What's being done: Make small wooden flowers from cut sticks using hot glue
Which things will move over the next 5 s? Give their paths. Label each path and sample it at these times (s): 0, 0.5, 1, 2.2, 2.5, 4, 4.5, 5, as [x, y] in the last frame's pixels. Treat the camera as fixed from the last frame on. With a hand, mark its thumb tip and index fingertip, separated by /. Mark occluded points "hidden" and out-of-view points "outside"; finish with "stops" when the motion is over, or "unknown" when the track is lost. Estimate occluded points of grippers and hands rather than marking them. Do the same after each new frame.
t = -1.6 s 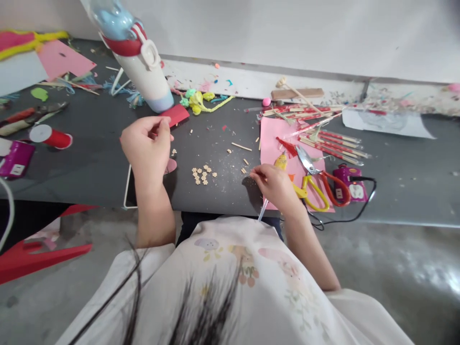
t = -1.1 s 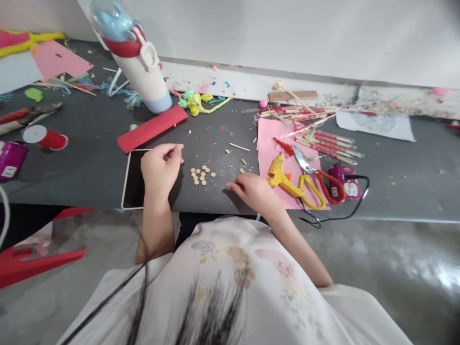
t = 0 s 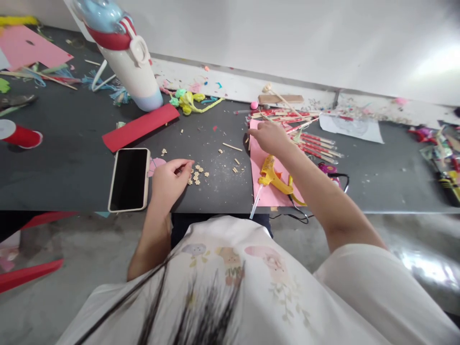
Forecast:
red-handled pruning shears: [16, 103] [16, 103] [16, 103] [16, 103] [16, 103] outside hidden hidden
large pink paper sheet: [275, 165] [279, 168] [284, 168] [276, 164] stops
left hand: [190, 165]/[194, 164] [188, 166]/[192, 164] [190, 165]/[193, 164] [191, 180]/[194, 181] [188, 181]/[192, 184] outside unknown
right hand: [259, 135]/[249, 135] [272, 131]/[263, 131] [291, 131]/[278, 129] [211, 182]/[213, 185] [204, 183]/[206, 188] [190, 180]/[188, 183] stops

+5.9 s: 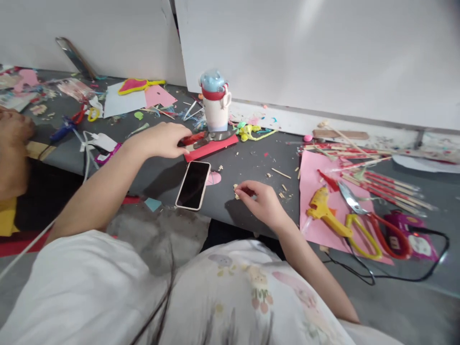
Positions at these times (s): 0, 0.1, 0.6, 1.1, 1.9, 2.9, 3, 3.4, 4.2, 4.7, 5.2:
red-handled pruning shears: [200, 139] [232, 147] [287, 159] [313, 163] [309, 170] [323, 183] [324, 184] [337, 192] [332, 179] [326, 178] [321, 175]
thin wooden stick: [281, 173] [281, 173] [281, 173] [281, 173] [281, 173] [281, 173] [281, 173] [287, 174] [309, 191] [304, 193] [304, 195]
left hand: [187, 152]/[187, 146] [213, 162]/[212, 154] [264, 173]/[258, 168] [287, 182]/[284, 174] [290, 192]/[282, 184] [282, 183]/[281, 184] [281, 181]/[280, 183] [283, 171]/[281, 175] [316, 194]/[306, 192] [303, 197]/[298, 195] [301, 199]/[300, 197]
right hand: [238, 190]/[235, 192] [238, 182]/[235, 178] [267, 170]/[266, 177] [294, 177]/[291, 181] [302, 184]/[296, 185] [323, 198]/[318, 200] [325, 199]/[319, 201] [339, 207]/[329, 212] [324, 194]/[314, 194] [313, 192]/[303, 193] [310, 194]/[302, 198]

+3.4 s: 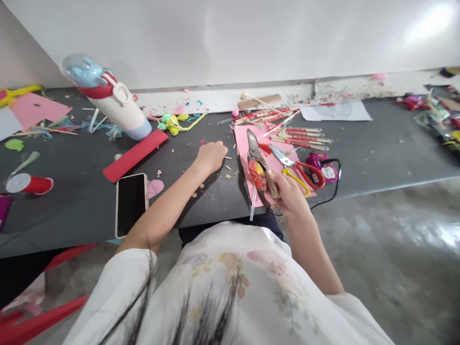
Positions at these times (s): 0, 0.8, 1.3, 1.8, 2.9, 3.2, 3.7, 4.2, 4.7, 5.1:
red-handled pruning shears: [258, 163] [244, 156] [235, 157] [232, 156] [227, 156] [228, 157] [234, 164] stops
thin wooden stick: [226, 157] [238, 170] [237, 173] [237, 175] [236, 177] [235, 176] [239, 179] [235, 176] [236, 183] [234, 182]
left hand: [222, 155]/[223, 159] [243, 172]/[238, 171] [237, 177]/[234, 176] [236, 180]/[235, 178] [234, 180]/[235, 177] [233, 179]/[234, 177] [235, 184]/[236, 182] [236, 180]/[232, 180] [234, 186]/[234, 185] [231, 187]/[231, 186]
right hand: [268, 173]/[263, 180] [253, 167]/[247, 170] [243, 170]/[239, 172] [242, 172]/[239, 177] [237, 184]/[232, 170] [236, 186]/[234, 173] [246, 180]/[243, 178] [245, 186]/[243, 180] [240, 189]/[238, 187] [245, 188]/[243, 184]

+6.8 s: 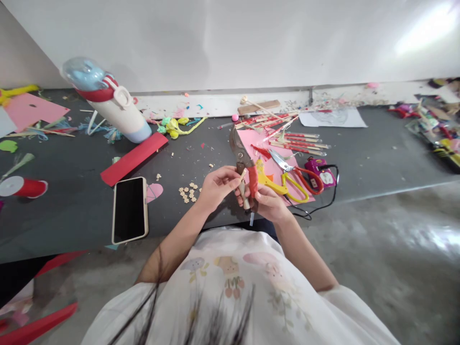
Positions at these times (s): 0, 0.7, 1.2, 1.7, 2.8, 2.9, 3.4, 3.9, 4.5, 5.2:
red-handled pruning shears: [244, 165] [239, 162] [237, 161] [239, 162] [252, 161] [253, 163] [243, 174] [241, 175] [242, 175] [238, 181]
thin wooden stick: [243, 175] [239, 174] [239, 174] [240, 175] [226, 169] [219, 163] [214, 160] [216, 163] stops
left hand: [242, 182]/[239, 182] [239, 176]/[237, 176] [240, 176]/[238, 177] [239, 178]/[239, 179] [228, 174]/[226, 174] [222, 168]/[219, 169] [217, 163]/[214, 162] [218, 165]/[216, 164] [217, 165]/[216, 165] [215, 167]/[213, 167]
right hand: [255, 195]/[246, 196] [247, 183]/[256, 174] [254, 183]/[244, 179] [237, 195]/[243, 174] [251, 191]/[255, 191] [253, 194]/[260, 196] [249, 204]/[254, 205] [247, 204]/[254, 206] [248, 203]/[253, 205] [242, 207]/[244, 185]

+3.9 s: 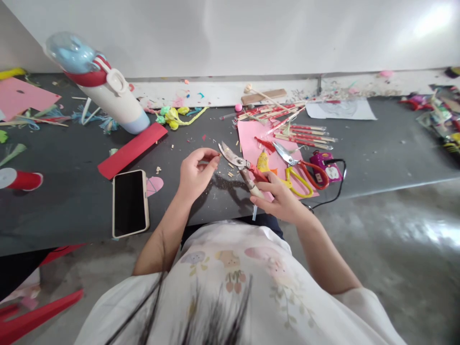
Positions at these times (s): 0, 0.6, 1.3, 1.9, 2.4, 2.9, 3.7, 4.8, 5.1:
red-handled pruning shears: [244, 169] [245, 169] [241, 175] [238, 173] [236, 170] [236, 170] [229, 166] [227, 163] [226, 162]
thin wooden stick: [219, 155] [220, 155] [218, 157] [215, 157] [214, 157] [214, 157] [208, 136] [207, 130] [207, 130]
left hand: [221, 158]/[218, 157] [220, 158]/[218, 158] [217, 160]/[216, 160] [216, 160]/[214, 158] [215, 157]/[215, 160] [215, 156]/[214, 158] [239, 173]/[240, 174] stops
right hand: [251, 198]/[258, 201] [252, 197]/[256, 199] [245, 202]/[247, 179] [241, 202]/[244, 188] [243, 201]/[248, 184] [243, 200]/[245, 180] [229, 185]/[224, 181] [226, 188]/[226, 188] [227, 187]/[226, 189]

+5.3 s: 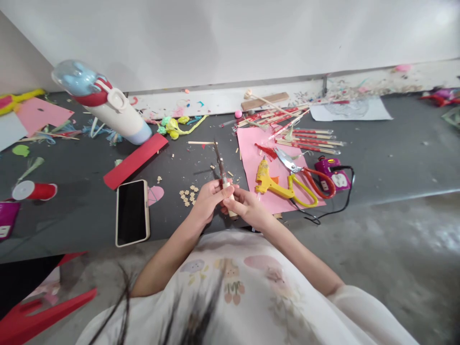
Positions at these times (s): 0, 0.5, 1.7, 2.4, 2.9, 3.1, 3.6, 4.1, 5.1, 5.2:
red-handled pruning shears: [222, 173] [229, 169] [233, 178] [231, 181] [232, 190] [231, 190] [230, 189] stops
thin wooden stick: [201, 143] [197, 144] [202, 165] [204, 167] [209, 164] [208, 164] [206, 163] stops
left hand: [236, 186]/[235, 183] [225, 182]/[223, 174] [195, 171]/[206, 170] [202, 171]/[204, 171] [209, 168]/[209, 169] [207, 167]/[207, 170] [205, 167]/[205, 174] stops
right hand: [222, 200]/[223, 198] [229, 201]/[234, 186] [246, 212]/[251, 187] [239, 218]/[240, 194] [254, 224]/[231, 210] [254, 224]/[231, 210] [249, 223]/[233, 210] [247, 222]/[233, 207] stops

